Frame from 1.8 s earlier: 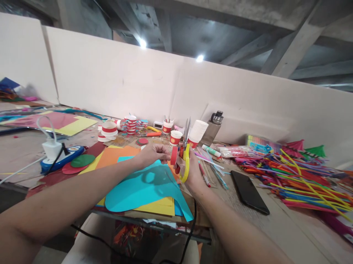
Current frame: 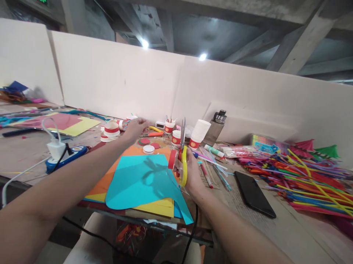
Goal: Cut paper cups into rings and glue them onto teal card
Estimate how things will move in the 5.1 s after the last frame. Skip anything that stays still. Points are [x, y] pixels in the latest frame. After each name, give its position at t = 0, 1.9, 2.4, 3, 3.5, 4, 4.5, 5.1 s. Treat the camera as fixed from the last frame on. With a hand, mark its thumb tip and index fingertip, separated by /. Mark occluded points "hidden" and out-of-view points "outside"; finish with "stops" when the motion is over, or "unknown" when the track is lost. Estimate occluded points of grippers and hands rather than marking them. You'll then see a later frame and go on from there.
yellow-handled scissors: [184, 152] [180, 153] [180, 154] [179, 154] stops
red and white paper cup ring: [173, 159] [170, 162] [169, 162] [168, 163] [168, 163] stops
white cup base with red and teal strips: [133, 118] [139, 116] [139, 118] [139, 117] [147, 117] [152, 122] [150, 127] [151, 127]
left hand: [150, 122]/[149, 126] [142, 123]/[136, 113] [143, 123]/[135, 114] [144, 122]/[135, 115] [153, 123]/[144, 114] [159, 123]/[155, 122] [154, 124]/[152, 124] [153, 127]/[147, 120]
right hand: [173, 153]/[177, 148] [170, 158]/[175, 149] [170, 158]/[174, 151] [169, 159]/[173, 149] [170, 160]/[174, 147] [172, 161]/[173, 147] stops

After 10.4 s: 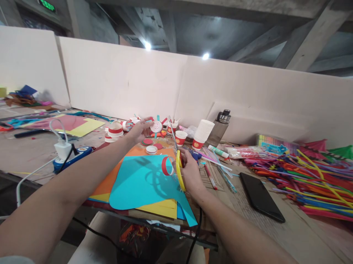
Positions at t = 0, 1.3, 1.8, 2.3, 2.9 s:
left hand: [154, 123]/[153, 118] [157, 127]/[156, 119] stops

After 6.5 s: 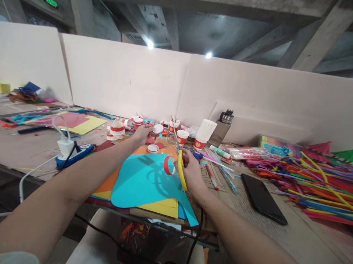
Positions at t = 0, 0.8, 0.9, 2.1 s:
white cup base with red and teal strips: [158, 129] [152, 113] [150, 111] [140, 117]
left hand: [156, 129]/[154, 127] [148, 114]/[146, 109] [147, 112]/[144, 107] [142, 117]/[136, 116]

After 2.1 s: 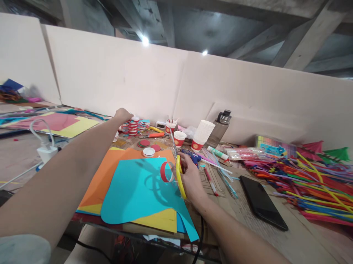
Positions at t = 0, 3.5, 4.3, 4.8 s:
left hand: [137, 118]/[131, 117] [127, 131]/[121, 134] [130, 144]/[123, 134] [143, 132]/[141, 128]

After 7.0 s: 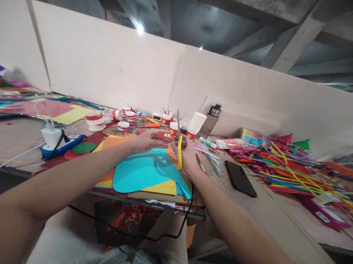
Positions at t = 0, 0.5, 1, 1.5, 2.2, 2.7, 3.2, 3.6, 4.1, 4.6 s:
yellow-handled scissors: [179, 141] [185, 143] [187, 142] [187, 142] [185, 143] [181, 142] [177, 143] [181, 142] [184, 142] [180, 142]
red and white paper cup ring: [167, 138] [169, 142] [170, 142] [169, 143] [159, 135] [158, 143] [160, 149] [163, 146] [167, 142] [167, 143]
left hand: [166, 144]/[172, 134] [168, 147]/[173, 146] [169, 149]/[171, 138] [168, 143]/[167, 137] [163, 132]/[160, 136] [166, 146]/[159, 147] [165, 157]/[162, 159] [166, 137]/[166, 150] [167, 143]/[164, 147] [167, 144]/[165, 146]

